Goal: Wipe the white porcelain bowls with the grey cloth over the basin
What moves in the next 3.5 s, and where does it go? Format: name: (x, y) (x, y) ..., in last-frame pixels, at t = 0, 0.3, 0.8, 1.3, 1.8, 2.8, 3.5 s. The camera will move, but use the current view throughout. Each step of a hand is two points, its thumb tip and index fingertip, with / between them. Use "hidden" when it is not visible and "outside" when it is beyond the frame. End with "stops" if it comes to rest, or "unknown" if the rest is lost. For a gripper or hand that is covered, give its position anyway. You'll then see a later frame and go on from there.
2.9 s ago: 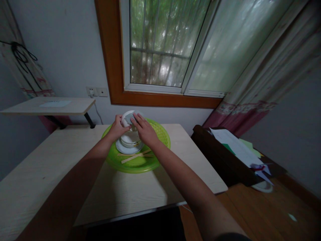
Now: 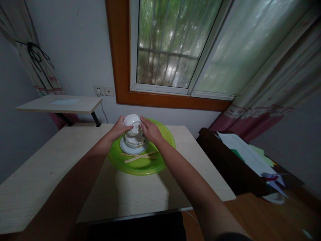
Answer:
grey cloth: (141, 125) (135, 119) (142, 126) (140, 126) (136, 119) (143, 128) (143, 129)
right hand: (141, 124)/(138, 117) (136, 129)/(130, 122) (141, 124)/(138, 118) (140, 125)/(136, 118) (137, 130)/(130, 122) (146, 123)/(142, 121) (140, 127)/(142, 125)

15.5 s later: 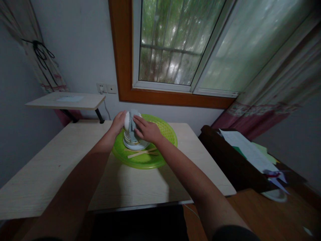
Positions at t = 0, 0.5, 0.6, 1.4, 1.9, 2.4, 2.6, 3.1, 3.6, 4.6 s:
white porcelain bowl with red and black print: hidden (132, 121) (132, 121) (132, 121) (131, 121) (132, 121) (133, 123) (134, 122) (140, 121) (140, 118)
grey cloth: (134, 123) (137, 125) (138, 125) (139, 125) (134, 117) (141, 120) (136, 117) (146, 123) (150, 119) (150, 115)
right hand: (135, 130)/(133, 120) (139, 125)/(139, 118) (140, 125)/(141, 117) (139, 125)/(138, 115) (135, 131)/(129, 121) (139, 127)/(137, 115) (135, 132)/(130, 120) (137, 129)/(141, 115) (140, 127)/(145, 114) (146, 122)/(147, 109)

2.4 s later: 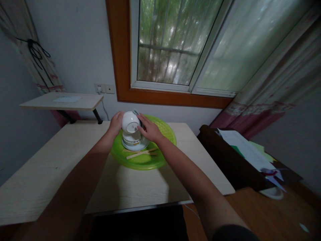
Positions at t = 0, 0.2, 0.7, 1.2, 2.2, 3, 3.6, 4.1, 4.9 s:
white porcelain bowl with red and black print: (131, 122) (131, 123) (133, 123) (138, 122) (138, 119) (131, 132) (129, 135) (129, 137) (129, 133)
grey cloth: (140, 120) (134, 118) (145, 123) (149, 119) (149, 116) (144, 130) (136, 136) (132, 134) (141, 133)
left hand: (124, 112)/(124, 117) (126, 114)/(127, 117) (126, 112)/(126, 117) (134, 118)/(131, 116) (137, 127)/(131, 117) (132, 141)/(122, 131) (131, 144)/(123, 133) (130, 145)/(125, 133) (130, 143)/(122, 132)
right hand: (137, 128)/(136, 116) (133, 133)/(129, 120) (136, 129)/(140, 116) (139, 127)/(144, 114) (144, 123)/(146, 109) (147, 131)/(145, 126) (140, 141)/(132, 132) (137, 141)/(128, 132) (143, 137)/(139, 129)

